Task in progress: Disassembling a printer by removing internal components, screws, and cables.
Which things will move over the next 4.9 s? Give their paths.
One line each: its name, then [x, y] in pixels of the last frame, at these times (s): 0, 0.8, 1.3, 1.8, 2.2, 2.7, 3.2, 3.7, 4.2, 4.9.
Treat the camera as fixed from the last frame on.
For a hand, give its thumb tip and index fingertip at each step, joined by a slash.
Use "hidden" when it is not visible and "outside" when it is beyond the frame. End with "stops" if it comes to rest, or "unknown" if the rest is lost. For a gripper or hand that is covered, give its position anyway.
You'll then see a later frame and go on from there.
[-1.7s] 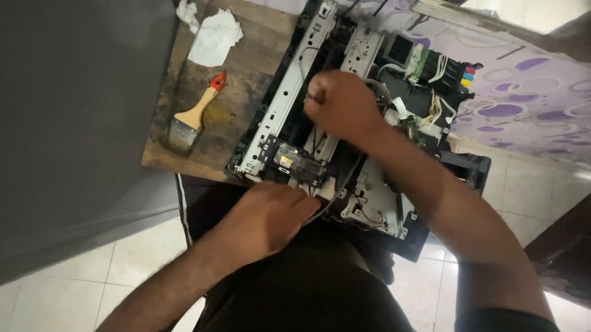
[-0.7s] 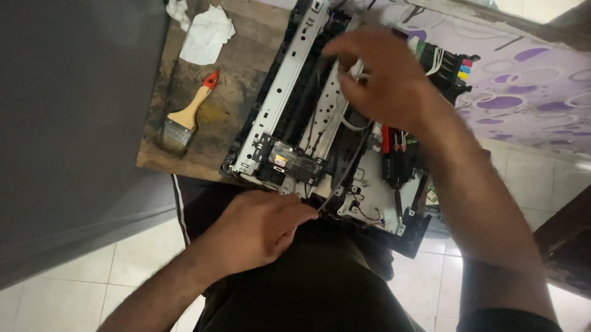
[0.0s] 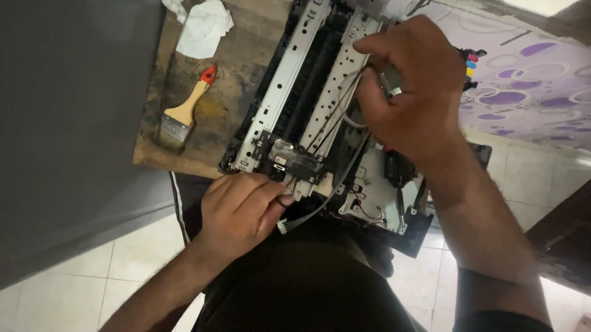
thin black cable: [328, 127] [330, 146] [320, 174] [313, 171] [309, 177] [308, 172] [308, 158] stops
left hand: [287, 193]/[282, 188] [302, 216]/[316, 214] [311, 202]/[327, 203] [320, 186]/[303, 160] [314, 173]/[306, 169] [310, 177]/[293, 178] [310, 172]/[297, 184] [310, 162]/[303, 152] [308, 163]/[311, 157] [307, 168]/[311, 163]
right hand: [371, 69]/[357, 55] [338, 126]/[344, 131] [323, 171]/[328, 165] [333, 156]/[301, 161] [320, 183]/[307, 171] [317, 170]/[314, 167] [317, 149]/[311, 147] [320, 147]/[311, 148] [320, 154]/[313, 156] [313, 145]/[308, 148]

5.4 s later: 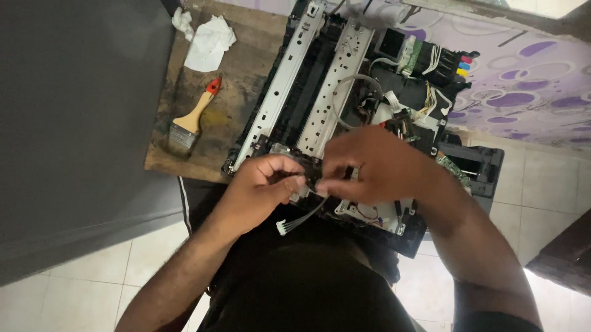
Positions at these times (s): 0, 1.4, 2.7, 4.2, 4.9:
thin black cable: [309, 183] [312, 154] [300, 157] [305, 151] [306, 155]
left hand: [302, 182]/[306, 181] [267, 210]/[257, 214] [294, 163]/[294, 158] [302, 160]/[297, 156] [300, 159]/[297, 155]
right hand: [319, 179]/[313, 175] [341, 132]/[344, 130] [305, 157]/[298, 154] [306, 144]/[300, 141] [313, 150]/[304, 148]

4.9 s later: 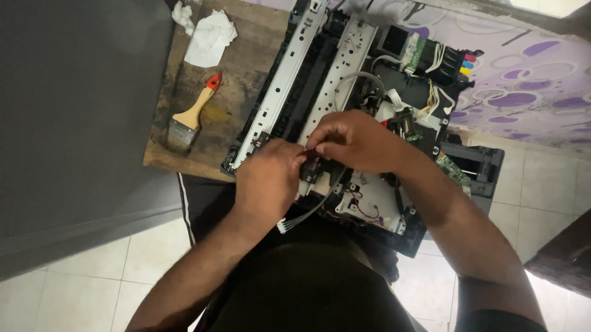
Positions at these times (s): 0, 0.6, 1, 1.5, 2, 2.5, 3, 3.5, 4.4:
black carriage with yellow label: [289, 157] [289, 157] [289, 157] [289, 157] [289, 157] [289, 157] [287, 159] [283, 170] [286, 171]
thin black cable: [308, 152] [311, 151] [313, 151] [317, 146] [317, 142] [331, 123] stops
left hand: [302, 156]/[299, 152] [314, 167]/[310, 153] [315, 154]/[308, 145] [317, 170]/[313, 175] [294, 186]/[289, 194] [260, 166]/[264, 142] [263, 147]/[258, 137] [260, 151]/[251, 147] [258, 148]/[257, 152]
right hand: [316, 147]/[307, 145] [315, 144]/[305, 147] [317, 140]/[307, 140] [321, 128]/[311, 126] [322, 126]/[318, 121] [331, 177]/[335, 142] [317, 190]/[321, 157] [311, 199]/[316, 166] [310, 203]/[317, 169]

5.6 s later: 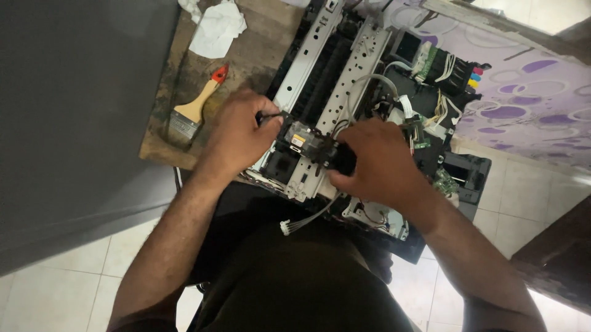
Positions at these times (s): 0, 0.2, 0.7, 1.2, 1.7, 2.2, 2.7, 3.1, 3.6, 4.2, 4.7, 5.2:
open printer chassis: [356, 122] [356, 122] [356, 122] [356, 122] [359, 120] [359, 120] [379, 121] [402, 140] [405, 151] [401, 153] [399, 155] [415, 153]
red and black multi-bit screwdriver: [407, 136] [407, 136] [407, 136] [412, 151] [501, 159] [490, 176] [501, 182] [532, 160] [559, 157] [493, 262] [476, 268] [525, 218]
left hand: [280, 120]/[279, 115] [280, 124]/[275, 116] [261, 125]/[256, 112] [273, 131]/[265, 113] [268, 124]/[265, 115] [269, 109]/[264, 124] [287, 130]/[287, 144] [331, 180]/[324, 194] [321, 172]/[306, 189] [296, 68]/[306, 47] [296, 66]/[314, 50] [277, 147]/[283, 126]
right hand: [329, 175]/[338, 141] [328, 175]/[336, 139] [422, 167]/[443, 142] [382, 178]/[416, 150] [501, 186]/[470, 161] [459, 193]/[464, 181] [479, 200]/[478, 170] [511, 180]/[511, 150] [520, 181]/[534, 163] [473, 253]/[475, 249] [454, 257]/[462, 249] [503, 217]/[503, 213]

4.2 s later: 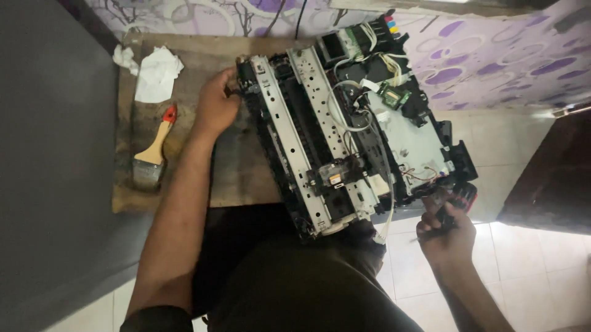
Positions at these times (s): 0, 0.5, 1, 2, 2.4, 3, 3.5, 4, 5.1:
open printer chassis: [351, 134] [352, 136] [366, 131] [321, 108] [315, 100] [316, 102] [316, 102] [329, 108] [356, 129]
red and black multi-bit screwdriver: [456, 205] [443, 217] [473, 159] [414, 76] [490, 87] [418, 93] [352, 87] [444, 112] [463, 183]
left hand: [238, 87]/[241, 66] [239, 84]/[252, 66] [241, 162]/[242, 141] [233, 211]/[220, 170] [230, 211]/[227, 174] [232, 207]/[222, 169] [236, 206]/[207, 174] [252, 237]/[246, 189] [259, 138]/[257, 94]
right hand: [446, 205]/[448, 201] [430, 213]/[436, 205] [463, 165]/[462, 162] [418, 102]/[423, 96] [514, 97]/[499, 91] [449, 132]/[432, 112] [380, 125]/[363, 107] [457, 143]/[461, 121] [448, 184]/[450, 186]

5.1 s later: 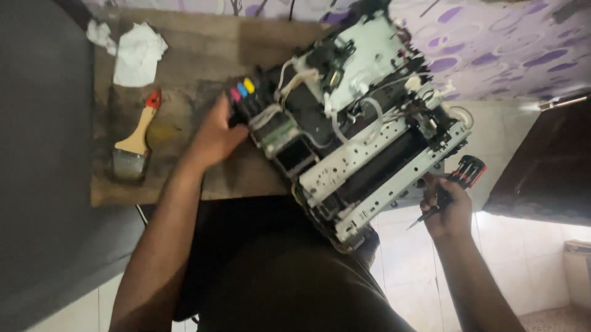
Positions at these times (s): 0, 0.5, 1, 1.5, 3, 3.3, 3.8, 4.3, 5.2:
open printer chassis: [349, 124] [311, 108] [296, 102] stops
red and black multi-bit screwdriver: [459, 182] [420, 99] [397, 62] [439, 69] [352, 173] [352, 174] [351, 172] [347, 173] [345, 171]
white wire bundle with connector: [284, 72] [284, 72] [284, 72] [284, 72] [237, 150] [241, 143] [214, 139] [228, 147] [214, 153]
left hand: [247, 133]/[243, 86] [210, 186]/[210, 167] [214, 199]/[219, 187] [170, 180]/[174, 164] [240, 145]/[242, 147] [241, 144]/[248, 137] [232, 140]/[229, 134] [209, 152]/[225, 137] [236, 150]/[231, 155]
right hand: [440, 180]/[442, 182] [407, 106]/[411, 106] [384, 80]/[389, 75] [416, 86]/[419, 74] [350, 195]/[350, 168] [350, 196]/[351, 167] [350, 193]/[350, 166] [349, 192]/[349, 166] [346, 189]/[347, 160]

